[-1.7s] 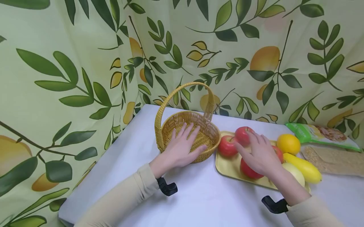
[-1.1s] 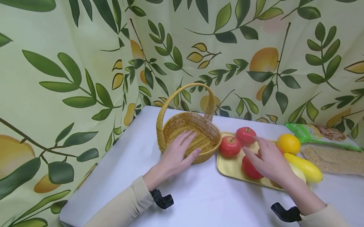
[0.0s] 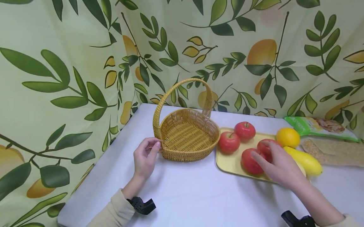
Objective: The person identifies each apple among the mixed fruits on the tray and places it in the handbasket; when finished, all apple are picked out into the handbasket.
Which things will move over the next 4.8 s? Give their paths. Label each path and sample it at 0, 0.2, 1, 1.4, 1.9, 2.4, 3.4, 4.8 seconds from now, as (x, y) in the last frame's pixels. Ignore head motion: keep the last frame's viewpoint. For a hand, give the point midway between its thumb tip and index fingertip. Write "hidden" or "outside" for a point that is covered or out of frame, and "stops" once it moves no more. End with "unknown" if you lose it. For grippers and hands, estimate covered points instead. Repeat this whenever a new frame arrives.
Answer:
red apple: (252, 161) (252, 161) (252, 161) (246, 160) (242, 159) (242, 159) (235, 137) (216, 122)
right hand: (257, 151) (258, 152) (256, 155) (253, 155) (250, 159) (250, 157) (246, 133) (224, 117)

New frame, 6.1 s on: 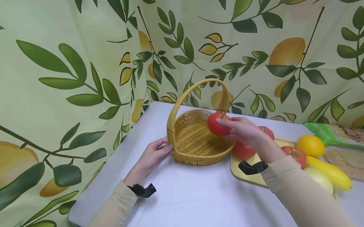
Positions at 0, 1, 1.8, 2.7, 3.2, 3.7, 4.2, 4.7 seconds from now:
red apple: (219, 124) (214, 124) (208, 125) (207, 122) (204, 119) (202, 120) (199, 122) (199, 124)
right hand: (225, 120) (220, 121) (211, 122) (209, 119) (207, 117) (205, 119) stops

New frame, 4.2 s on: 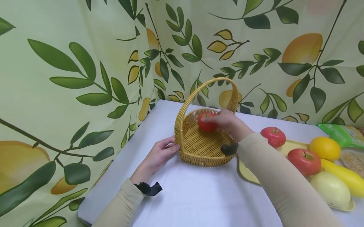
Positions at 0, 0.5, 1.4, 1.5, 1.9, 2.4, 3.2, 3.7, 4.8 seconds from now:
right hand: (211, 120) (211, 121) (210, 122) (210, 121) (212, 121) (215, 120) (227, 121) (242, 124) (263, 133)

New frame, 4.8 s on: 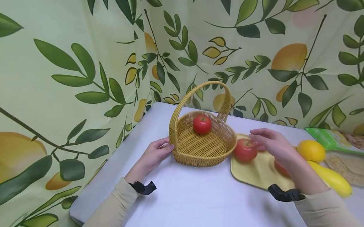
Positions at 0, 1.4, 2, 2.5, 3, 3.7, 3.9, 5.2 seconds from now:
red apple: (245, 150) (245, 150) (246, 150) (246, 151) (247, 152) (248, 152) (249, 152) (254, 146)
right hand: (253, 134) (252, 143) (251, 145) (252, 147) (254, 148) (254, 148) (256, 147) (259, 140)

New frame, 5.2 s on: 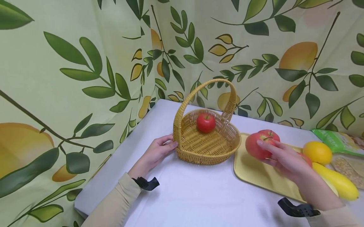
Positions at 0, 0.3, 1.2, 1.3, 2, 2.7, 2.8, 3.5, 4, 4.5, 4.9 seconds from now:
red apple: (259, 146) (258, 143) (245, 138) (243, 138) (238, 133) (241, 128) (240, 127) (230, 127) (224, 127) (219, 129) (214, 126)
right hand: (264, 141) (263, 138) (249, 134) (248, 134) (242, 130) (245, 125) (245, 124) (233, 124) (227, 123) (221, 124) (215, 123)

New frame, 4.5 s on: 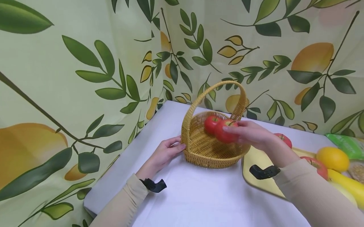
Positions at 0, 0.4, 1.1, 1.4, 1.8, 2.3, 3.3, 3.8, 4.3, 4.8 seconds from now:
red apple: (227, 131) (222, 129) (220, 128) (218, 124) (215, 124) (207, 126) (200, 132) (199, 133) stops
right hand: (230, 127) (224, 126) (222, 123) (220, 122) (216, 120) (207, 123) (201, 129) (198, 131) stops

